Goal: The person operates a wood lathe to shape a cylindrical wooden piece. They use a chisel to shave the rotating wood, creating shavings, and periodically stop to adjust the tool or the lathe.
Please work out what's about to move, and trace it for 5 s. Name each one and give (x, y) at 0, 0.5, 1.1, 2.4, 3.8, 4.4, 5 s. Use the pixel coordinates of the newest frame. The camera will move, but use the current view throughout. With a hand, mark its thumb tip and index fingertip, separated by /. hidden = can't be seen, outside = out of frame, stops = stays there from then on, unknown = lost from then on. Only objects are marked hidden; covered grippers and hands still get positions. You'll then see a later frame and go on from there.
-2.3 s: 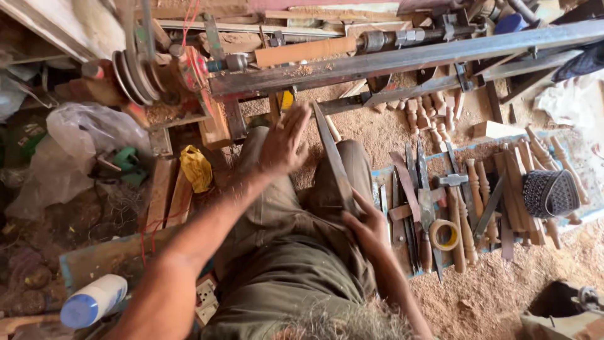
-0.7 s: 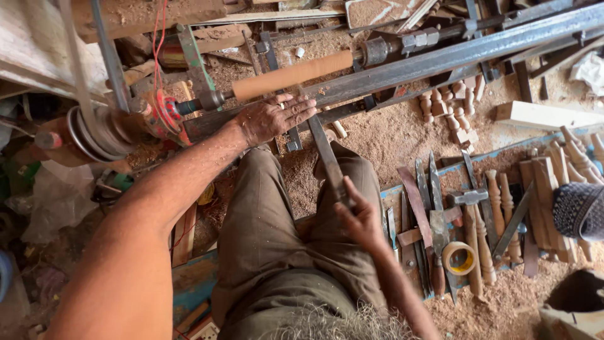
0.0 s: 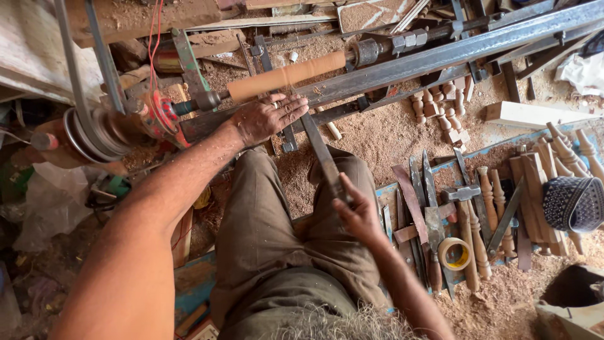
long flat steel chisel: (324, 156) (314, 157) (324, 152) (316, 156) (317, 150) (313, 150) (326, 137)
left hand: (282, 112)/(307, 108) (284, 111)/(307, 107) (283, 110)/(299, 105) (273, 110)/(296, 103) (275, 110)/(292, 104) (270, 112)/(291, 103) (267, 107)/(286, 100)
right hand: (336, 204)/(343, 175) (318, 207)/(329, 180) (340, 199)/(345, 169) (331, 202)/(338, 173) (339, 198)/(342, 170) (329, 200)/(335, 172) (359, 175)/(356, 149)

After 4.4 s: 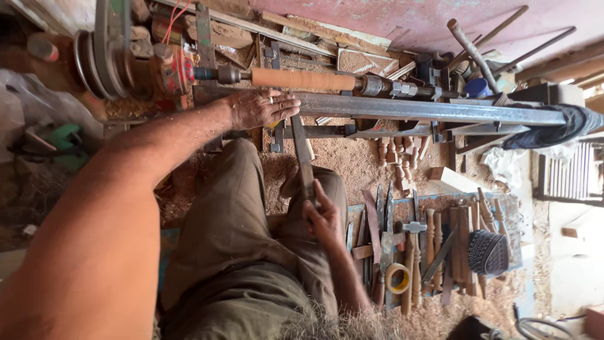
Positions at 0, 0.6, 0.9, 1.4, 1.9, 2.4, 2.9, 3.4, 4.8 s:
long flat steel chisel: (303, 155) (317, 147) (299, 156) (281, 157) (310, 152) (312, 146) (279, 157) (282, 156) (289, 156)
left hand: (272, 110)/(296, 108) (272, 104)/(292, 103) (273, 109)/(291, 104) (265, 101)/(293, 102) (267, 105)/(289, 101) (265, 108)/(283, 101) (260, 107)/(280, 102) (262, 106)/(285, 103) (244, 109)/(271, 107)
right hand: (306, 204)/(316, 181) (338, 188)/(338, 165) (305, 204)/(313, 180) (271, 202)/(288, 179) (326, 194)/(328, 169) (334, 187)/(333, 163) (277, 206)/(291, 182) (278, 206)/(292, 182) (300, 200)/(307, 173)

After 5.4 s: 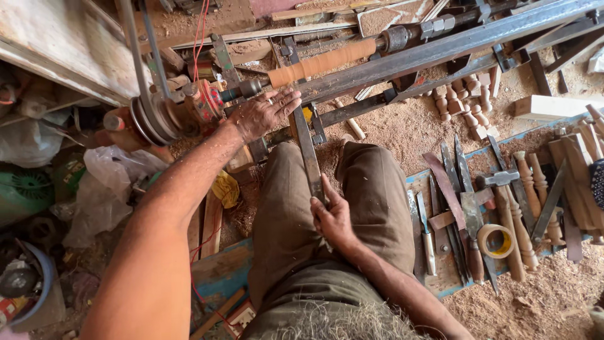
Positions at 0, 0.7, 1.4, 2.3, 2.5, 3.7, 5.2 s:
long flat steel chisel: (310, 156) (331, 142) (337, 137) (331, 141) (337, 134) (319, 146) (324, 143)
right hand: (313, 201)/(324, 175) (357, 185)/(356, 156) (366, 173)/(360, 148) (355, 185)/(356, 158) (366, 175)/(364, 150) (333, 195)/(338, 167) (349, 191)/(350, 163)

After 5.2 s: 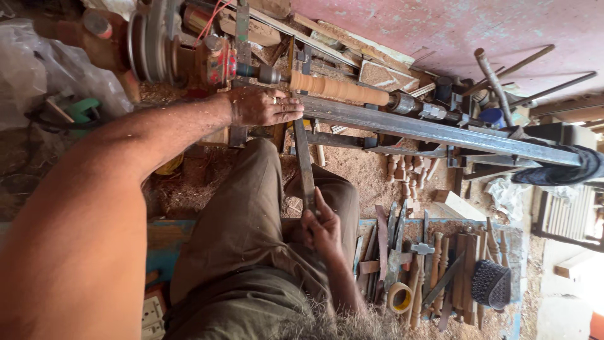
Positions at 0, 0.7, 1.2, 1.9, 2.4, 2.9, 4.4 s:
long flat steel chisel: (304, 161) (314, 158) (293, 163) (316, 158) (299, 161) (281, 164) (289, 164)
right hand: (307, 213)/(317, 189) (323, 207)/(331, 182) (284, 213)/(300, 190) (329, 204)/(333, 179) (299, 212)/(310, 188) (266, 212)/(284, 190) (284, 216)/(297, 191)

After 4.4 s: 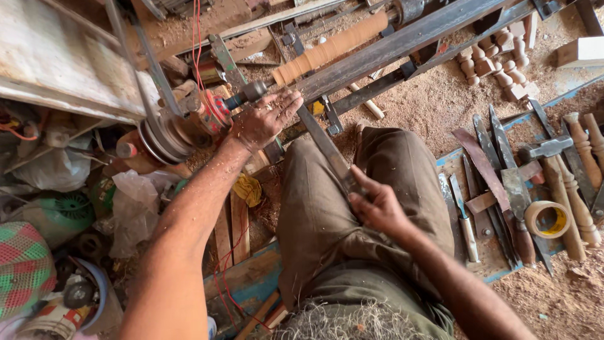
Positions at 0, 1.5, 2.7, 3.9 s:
long flat steel chisel: (327, 148) (326, 154) (338, 141) (326, 149)
right hand: (351, 198)/(352, 167) (340, 203)/(346, 172) (366, 191)/(367, 160) (343, 203)/(348, 170)

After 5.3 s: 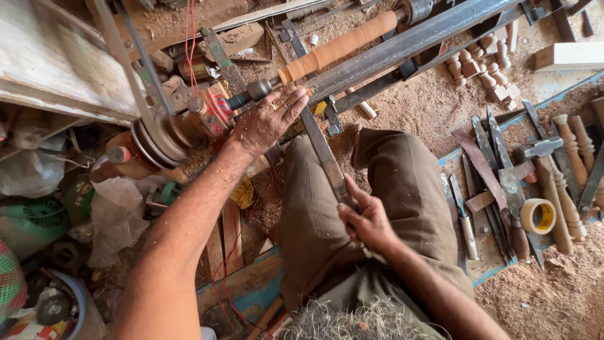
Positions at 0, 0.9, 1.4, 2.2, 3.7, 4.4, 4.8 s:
long flat steel chisel: (326, 156) (350, 143) (330, 152) (314, 159) (393, 111) (390, 118) (387, 129)
left hand: (279, 111)/(305, 96) (274, 120)/(301, 97) (271, 120)/(298, 98) (283, 115)/(302, 95) (321, 92)/(353, 77) (328, 88)/(360, 78) (335, 83)/(359, 67)
right hand: (339, 208)/(346, 175) (381, 182)/(372, 148) (356, 203)/(354, 169) (321, 212)/(332, 177) (432, 152)/(424, 121) (424, 166)/(421, 146) (404, 177)/(409, 145)

